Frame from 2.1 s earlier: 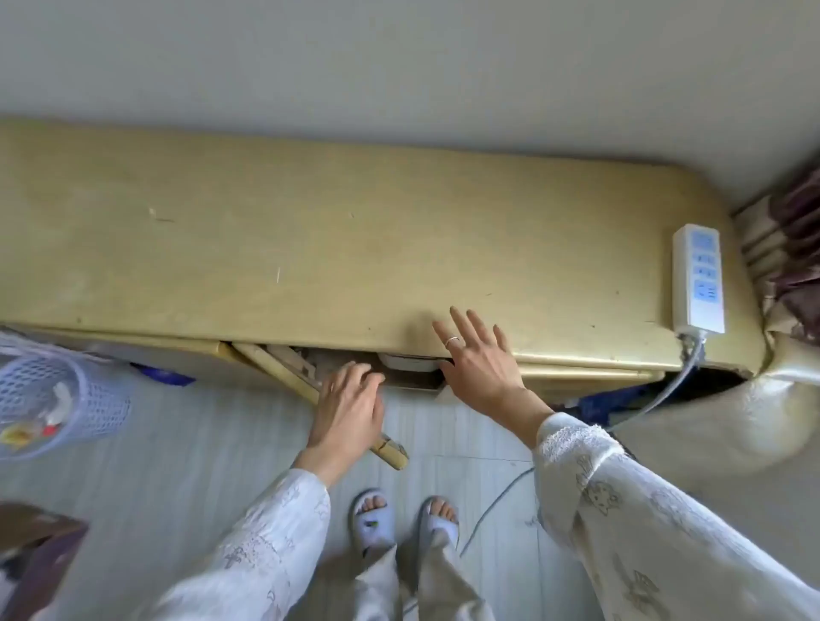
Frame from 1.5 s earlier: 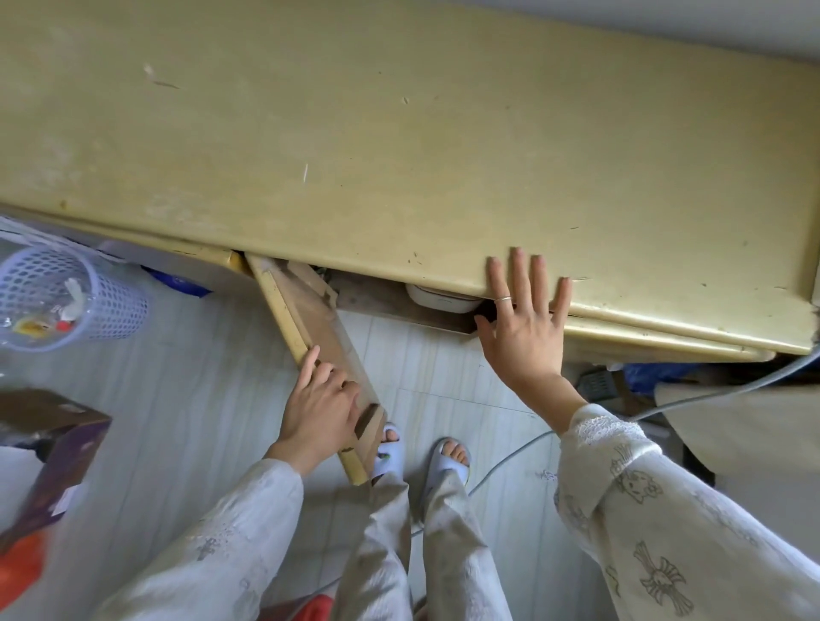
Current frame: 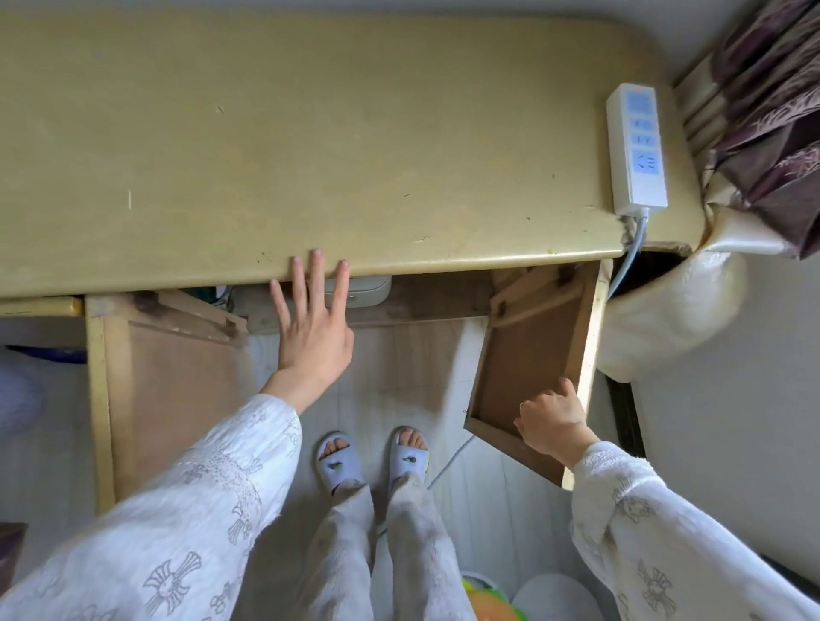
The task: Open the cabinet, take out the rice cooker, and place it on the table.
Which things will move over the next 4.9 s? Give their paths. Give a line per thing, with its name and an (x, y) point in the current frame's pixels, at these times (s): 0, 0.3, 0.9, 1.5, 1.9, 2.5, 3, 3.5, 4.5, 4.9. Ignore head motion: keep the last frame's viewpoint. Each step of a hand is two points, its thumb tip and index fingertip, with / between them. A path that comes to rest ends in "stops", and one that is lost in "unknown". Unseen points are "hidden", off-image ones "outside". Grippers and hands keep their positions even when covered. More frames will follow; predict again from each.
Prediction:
wooden cabinet door: (538, 365) (521, 327) stops
white rice cooker: (361, 291) (361, 291) (361, 291) (350, 298) (350, 314) (350, 309) (363, 303) (364, 333) (309, 476) (319, 385)
black power cord: hidden hidden (391, 204) (391, 204) (386, 221) (385, 213) (394, 204) (398, 247) (373, 291) (396, 161)
left hand: (341, 322)/(341, 261) (339, 339)/(349, 293) (320, 302)/(310, 288) (315, 277)/(308, 275) (302, 286)/(306, 287) (310, 285)/(327, 290) (321, 278)/(336, 284) (321, 314)/(326, 318) (174, 442)/(196, 454) (143, 337)/(183, 360)
right hand: (517, 411)/(530, 416) (503, 400)/(513, 400) (395, 289)/(409, 286) (382, 271)/(386, 267) (391, 281)/(390, 284) (384, 279)/(377, 280) (405, 272)/(402, 272) (415, 306)/(415, 304) (414, 410)/(404, 399) (453, 311)/(429, 302)

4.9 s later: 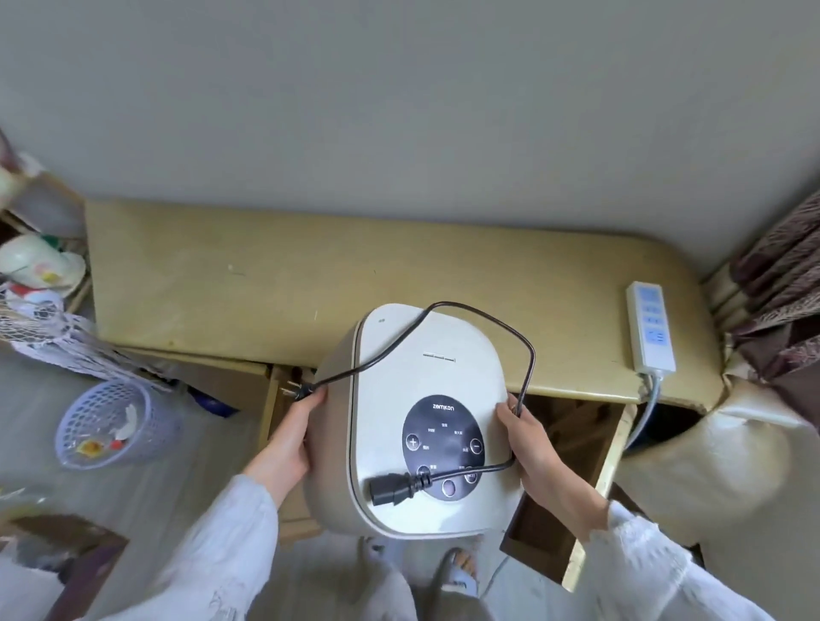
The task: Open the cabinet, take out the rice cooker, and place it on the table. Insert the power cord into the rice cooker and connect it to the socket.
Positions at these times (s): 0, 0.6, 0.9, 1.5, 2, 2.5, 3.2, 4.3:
white rice cooker: (414, 425) (432, 275) (432, 251) (428, 219) stops
black power cord: (474, 311) (492, 208) (494, 192) (482, 174) (553, 153) (582, 129) (545, 172) (605, 211)
left hand: (335, 383)/(345, 400) (367, 248)/(378, 272) (371, 231)/(372, 264) (378, 203)/(394, 215) (396, 164)/(401, 166) (480, 145)/(484, 157) (435, 141)/(442, 151) (418, 163)/(414, 151)
right hand: (495, 403)/(482, 397) (498, 267)/(482, 263) (491, 232)/(481, 228) (487, 202)/(478, 208) (554, 157)/(552, 140) (598, 108)/(596, 93) (611, 98)/(595, 91) (580, 111)/(572, 132)

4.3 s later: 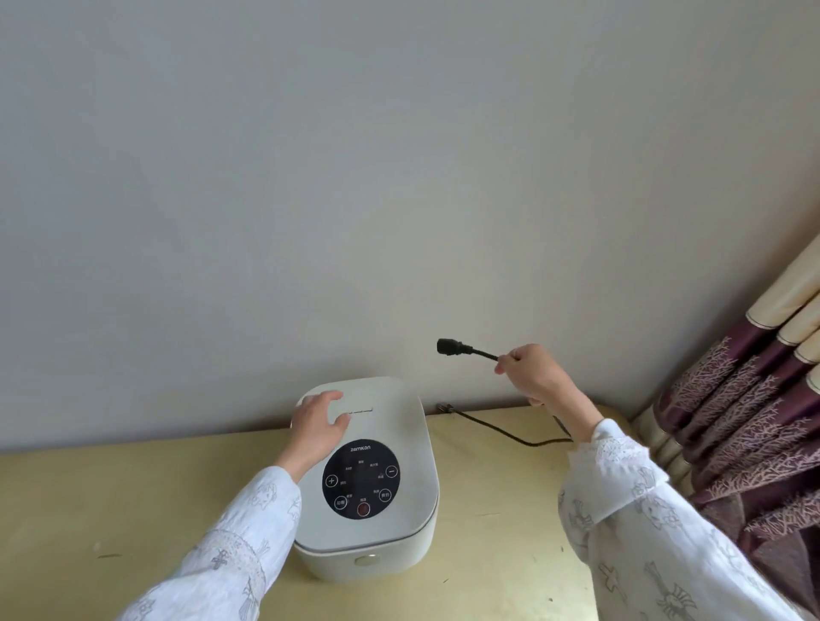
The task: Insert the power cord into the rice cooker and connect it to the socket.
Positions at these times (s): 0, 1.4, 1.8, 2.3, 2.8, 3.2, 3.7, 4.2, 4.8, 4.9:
white rice cooker: (365, 476) (307, 476) (278, 480) (236, 493) (298, 486) (299, 492) (299, 492) (292, 484) stops
black power cord: (545, 416) (420, 501) (388, 506) (389, 483) (397, 475) (402, 482) (438, 473) (416, 437) (406, 437) (404, 436)
left hand: (345, 411)/(339, 391) (247, 465)/(252, 445) (232, 432)/(234, 433) (187, 450)/(177, 456) (257, 447)/(234, 438) (328, 412)/(321, 368) (352, 377)/(352, 382) (302, 434)/(301, 405) (296, 436)/(298, 413) (296, 438)/(298, 415)
right hand: (507, 360)/(503, 372) (373, 423)/(365, 423) (360, 414)/(350, 413) (358, 398)/(346, 405) (376, 391)/(375, 415) (377, 400)/(382, 428) (372, 396)/(374, 388) (373, 410)/(377, 414) (364, 399)/(362, 400) (360, 401)/(358, 403)

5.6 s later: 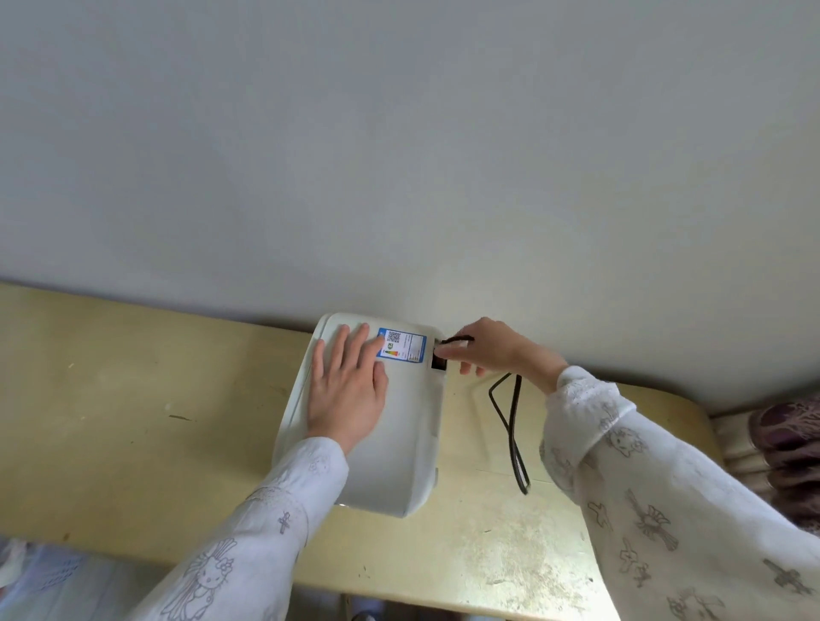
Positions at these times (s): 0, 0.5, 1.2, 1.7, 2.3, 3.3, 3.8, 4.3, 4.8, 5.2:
white rice cooker: (361, 412) (359, 409) (361, 407) (356, 410) (352, 416) (349, 408) (356, 410) (359, 409) (419, 413) (429, 397)
black power cord: (511, 429) (521, 413) (532, 400) (522, 415) (517, 432) (500, 477) (539, 480) stops
left hand: (374, 362)/(376, 339) (420, 368)/(433, 329) (435, 359)/(439, 334) (435, 359)/(437, 339) (450, 346)/(441, 348) (443, 349)/(441, 341) (404, 371)/(402, 341) (336, 368)/(303, 355) (460, 404)/(452, 344) (484, 410)/(472, 346)
right hand: (439, 348)/(453, 361) (507, 411)/(507, 421) (525, 387)/(515, 389) (525, 430)/(511, 435) (514, 385)/(515, 378) (563, 436)/(557, 435) (485, 339)/(510, 320) (390, 396)/(443, 368) (499, 423)/(499, 406) (518, 399)/(518, 392)

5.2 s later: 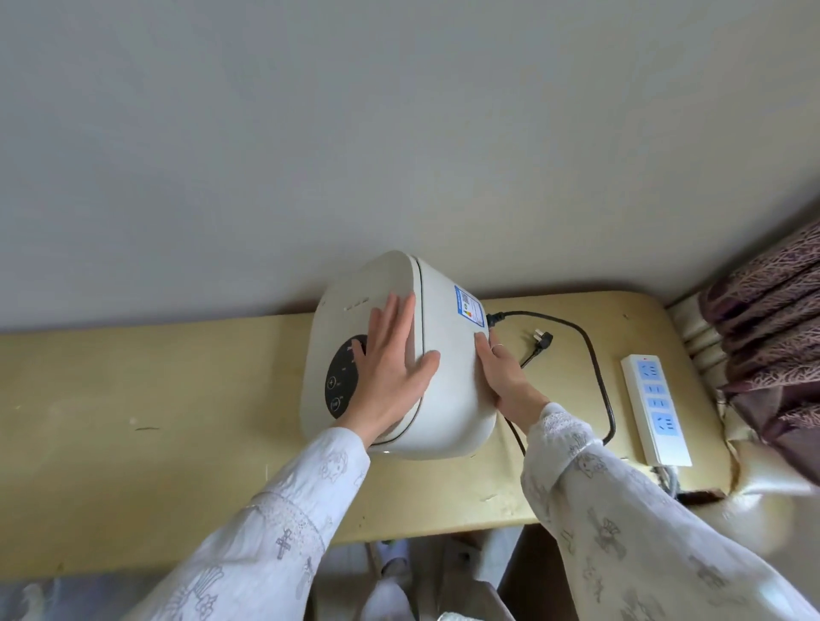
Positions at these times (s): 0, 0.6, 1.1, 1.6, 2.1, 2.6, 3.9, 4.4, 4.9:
white rice cooker: (397, 359) (348, 362) (354, 368) (342, 347) stops
black power cord: (600, 378) (600, 378) (570, 375) (581, 383) (641, 408) (674, 426) (666, 418) (691, 429) (697, 432)
left hand: (433, 351)/(410, 293) (416, 356)/(402, 306) (443, 384)/(443, 347) (443, 383)/(447, 355) (444, 385)/(448, 357) (472, 369)/(477, 362) (652, 378)/(651, 360) (646, 388)/(657, 372) (649, 390)/(662, 376)
right hand: (474, 338)/(476, 333) (433, 349)/(417, 361) (491, 387)/(485, 396) (497, 415)/(489, 421) (527, 443)/(521, 449) (537, 415)/(524, 414) (641, 420)/(666, 408) stops

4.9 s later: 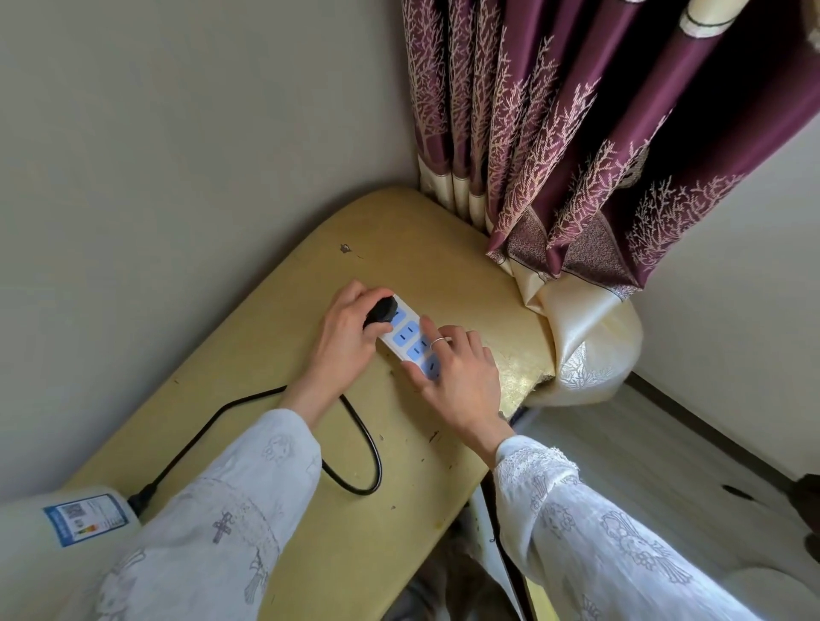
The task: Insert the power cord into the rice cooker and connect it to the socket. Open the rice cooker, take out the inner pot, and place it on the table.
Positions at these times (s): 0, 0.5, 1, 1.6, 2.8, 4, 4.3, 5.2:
white rice cooker: (54, 551) (54, 551) (54, 551) (54, 551) (54, 551) (54, 551) (109, 538) (123, 520)
black power cord: (336, 476) (334, 475) (338, 485) (347, 486) (350, 488) (292, 412) stops
white power strip: (407, 337) (407, 336) (405, 340) (405, 338) (406, 338) (392, 375) stops
left hand: (384, 322)/(387, 291) (383, 322)/(381, 289) (381, 314)/(380, 298) (382, 317)/(385, 297) (382, 319)/(380, 300) outside outside outside
right hand: (406, 359)/(426, 319) (404, 364)/(425, 323) (403, 367)/(423, 325) (402, 361)/(421, 321) (402, 362)/(421, 317) outside/(50, 607) outside outside

